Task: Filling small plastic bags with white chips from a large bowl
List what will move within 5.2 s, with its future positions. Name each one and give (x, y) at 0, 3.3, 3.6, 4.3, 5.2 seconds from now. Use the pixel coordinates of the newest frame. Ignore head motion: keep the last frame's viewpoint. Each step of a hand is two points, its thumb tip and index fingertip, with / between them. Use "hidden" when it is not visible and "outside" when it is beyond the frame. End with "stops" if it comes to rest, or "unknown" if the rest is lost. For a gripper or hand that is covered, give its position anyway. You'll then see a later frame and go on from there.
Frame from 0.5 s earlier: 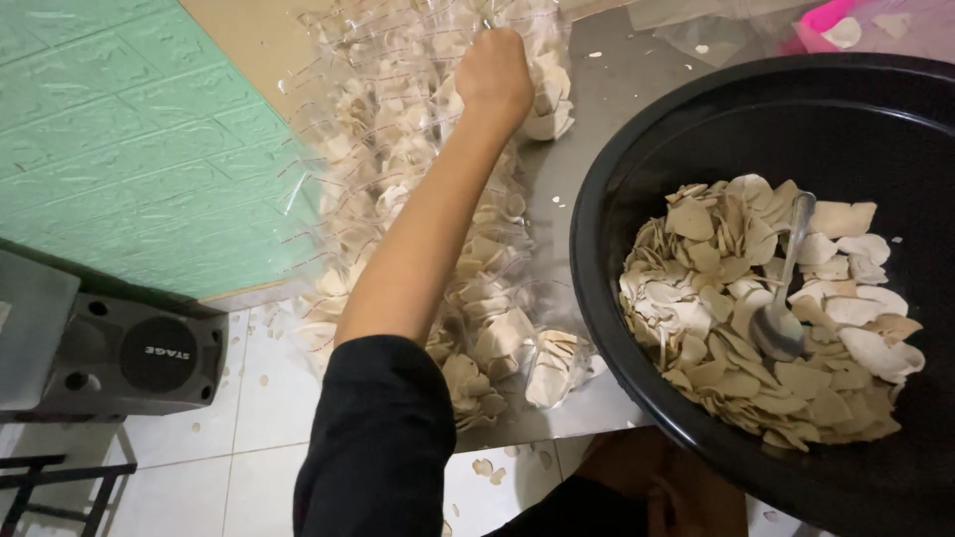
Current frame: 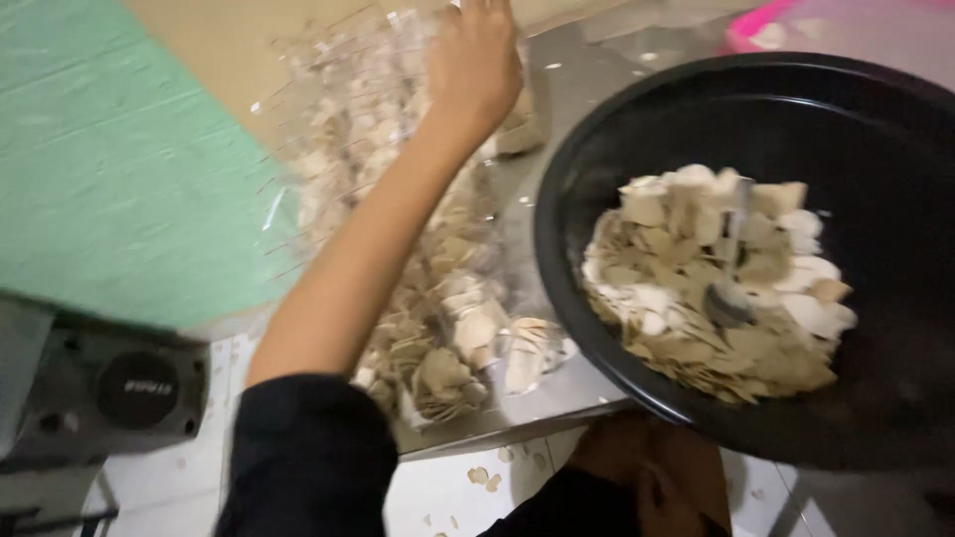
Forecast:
right hand: (645, 471)/(640, 457) outside outside outside outside/(675, 530)

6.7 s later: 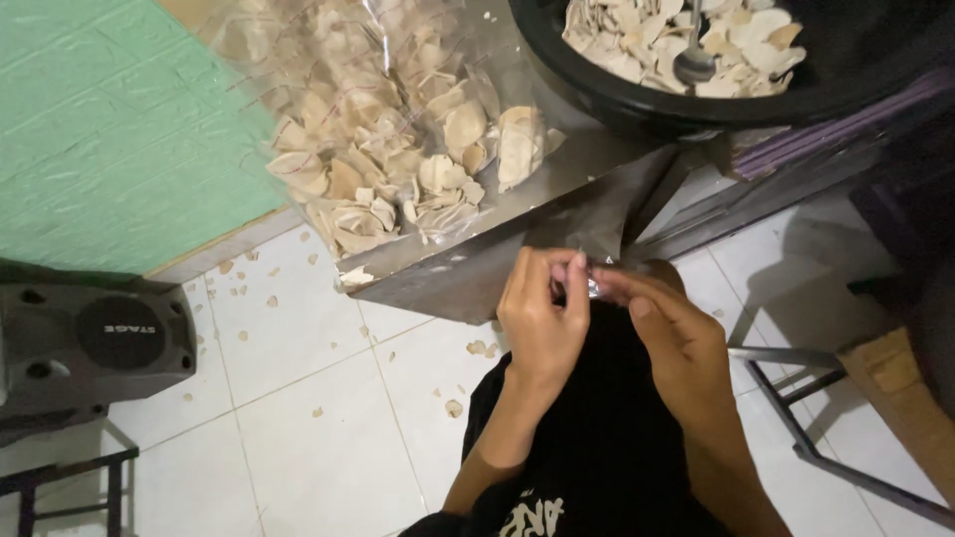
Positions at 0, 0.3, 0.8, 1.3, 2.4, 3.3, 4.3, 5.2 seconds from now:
small clear plastic bag: (600, 246) (615, 230) (644, 229) (586, 248) (657, 223) (595, 152) outside outside
left hand: (576, 256)/(575, 265) (603, 269)/(602, 273) (614, 286)/(555, 230) (554, 249)/(590, 218) (632, 295)/(629, 265) (552, 152)/(551, 26) outside outside
right hand: (634, 298)/(605, 274) (631, 301)/(609, 258) (688, 280)/(649, 277) (644, 281)/(629, 271) (773, 321)/(706, 220) (792, 207)/(672, 260) outside outside

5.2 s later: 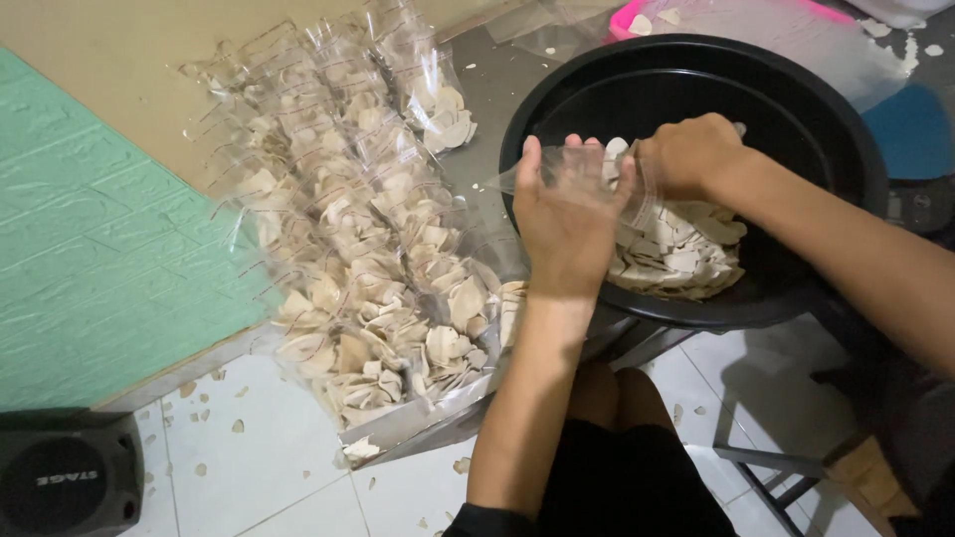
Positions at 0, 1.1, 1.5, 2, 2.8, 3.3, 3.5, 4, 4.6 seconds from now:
small clear plastic bag: (575, 179) (581, 190) (583, 173) (581, 170) (585, 168) (588, 175) (579, 170) (574, 169) (591, 158)
metal spoon: hidden hidden (643, 129) (664, 101) hidden hidden hidden hidden (651, 157)
left hand: (535, 145)/(553, 148) (549, 140)/(599, 156) (536, 142)/(547, 155) (532, 146)/(555, 136) (539, 136)/(559, 129) (541, 144)/(562, 135) (536, 143)/(562, 131) (535, 137)/(552, 142) (539, 137)/(582, 120)
right hand: (650, 165)/(656, 171) (620, 211)/(705, 210) (720, 120)/(665, 105) (746, 103)/(700, 75) (620, 188)/(621, 181) (652, 192)/(666, 179) (674, 185)/(751, 204) (683, 177)/(800, 186) (656, 139)/(670, 137)

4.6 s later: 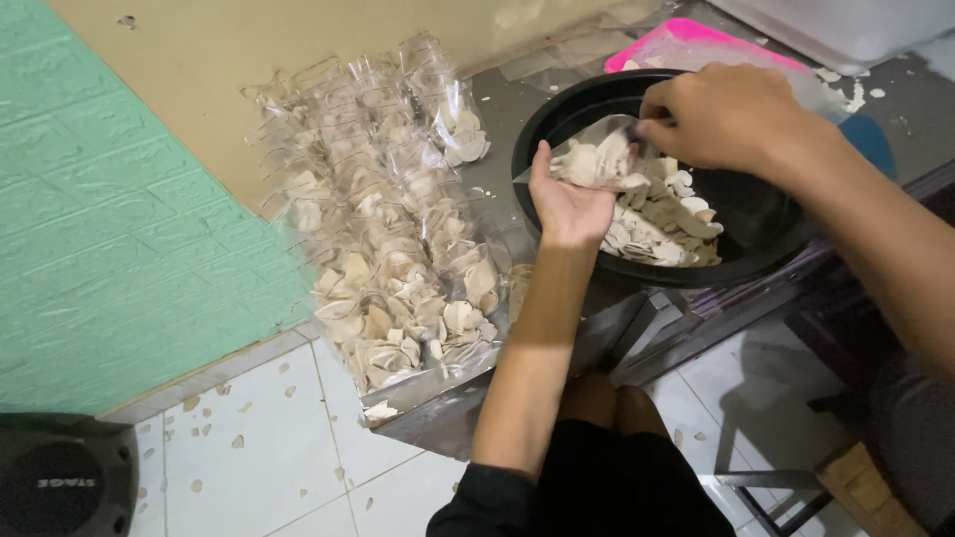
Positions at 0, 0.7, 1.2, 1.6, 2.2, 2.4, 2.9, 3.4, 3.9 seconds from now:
small clear plastic bag: (589, 158) (591, 160) (592, 159) (584, 152) (667, 204) (634, 210) (712, 282) (708, 347) (702, 361)
metal spoon: (634, 137) (620, 150) (623, 96) (656, 218) stops
left hand: (547, 141)/(582, 128) (560, 143)/(593, 132) (551, 149)/(582, 131) (532, 153)/(580, 128) (632, 242)/(641, 208) (620, 252)/(615, 208) (679, 350)/(639, 282) (709, 397)/(687, 333) (712, 414)/(695, 349)
right hand: (638, 127)/(650, 130) (655, 145)/(623, 136) (696, 102)/(655, 83) (700, 103)/(675, 152) (720, 103)/(713, 111) (746, 160)/(718, 114) (709, 326)/(721, 297) (686, 381)/(728, 308) (774, 366)/(767, 376)

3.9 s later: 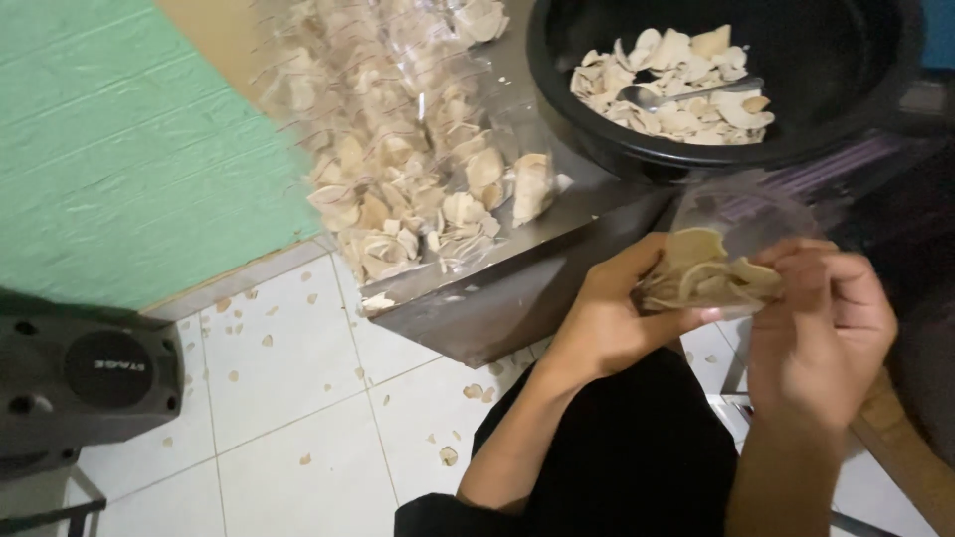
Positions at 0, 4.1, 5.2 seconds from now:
left hand: (718, 316)/(711, 249) (462, 392)/(412, 345) unknown
right hand: (802, 267)/(792, 280) (671, 320)/(664, 333) outside

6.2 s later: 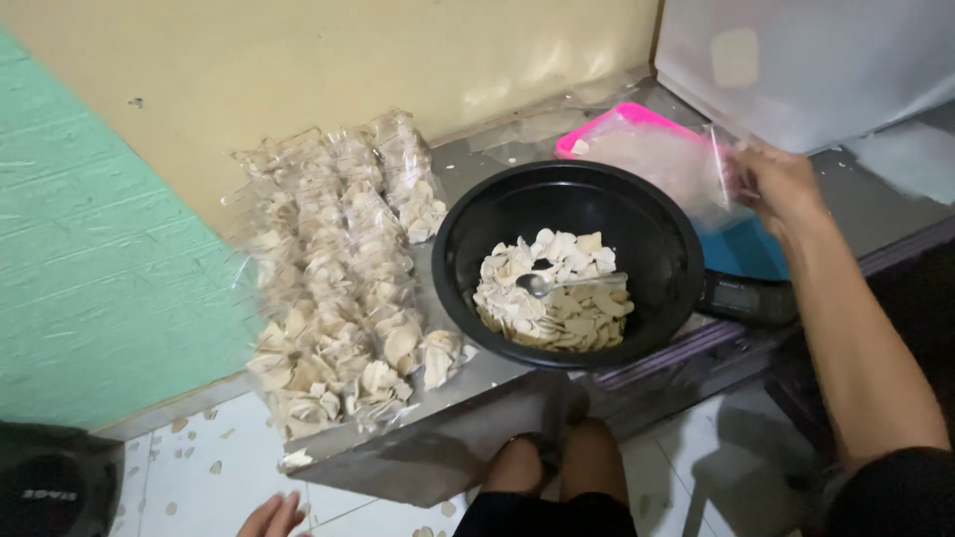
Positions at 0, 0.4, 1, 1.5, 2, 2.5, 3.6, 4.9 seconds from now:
small clear plastic bag: (701, 172) (505, 381) (489, 440) (487, 440) (467, 431) (500, 438) (457, 441) (445, 411)
left hand: (300, 524)/(298, 490) (445, 423)/(445, 374) (446, 432)/(454, 428) (469, 461)/(483, 462) (468, 454)/(470, 457) (479, 464)/(496, 450) (485, 502)/(500, 490) (424, 424)/(446, 349)
right hand: (730, 150)/(726, 156) (540, 374)/(545, 366) (509, 459)/(504, 447) (488, 467)/(492, 443) (516, 441)/(520, 445) (518, 456)/(493, 434) (545, 447)/(462, 412) (501, 420)/(439, 405)

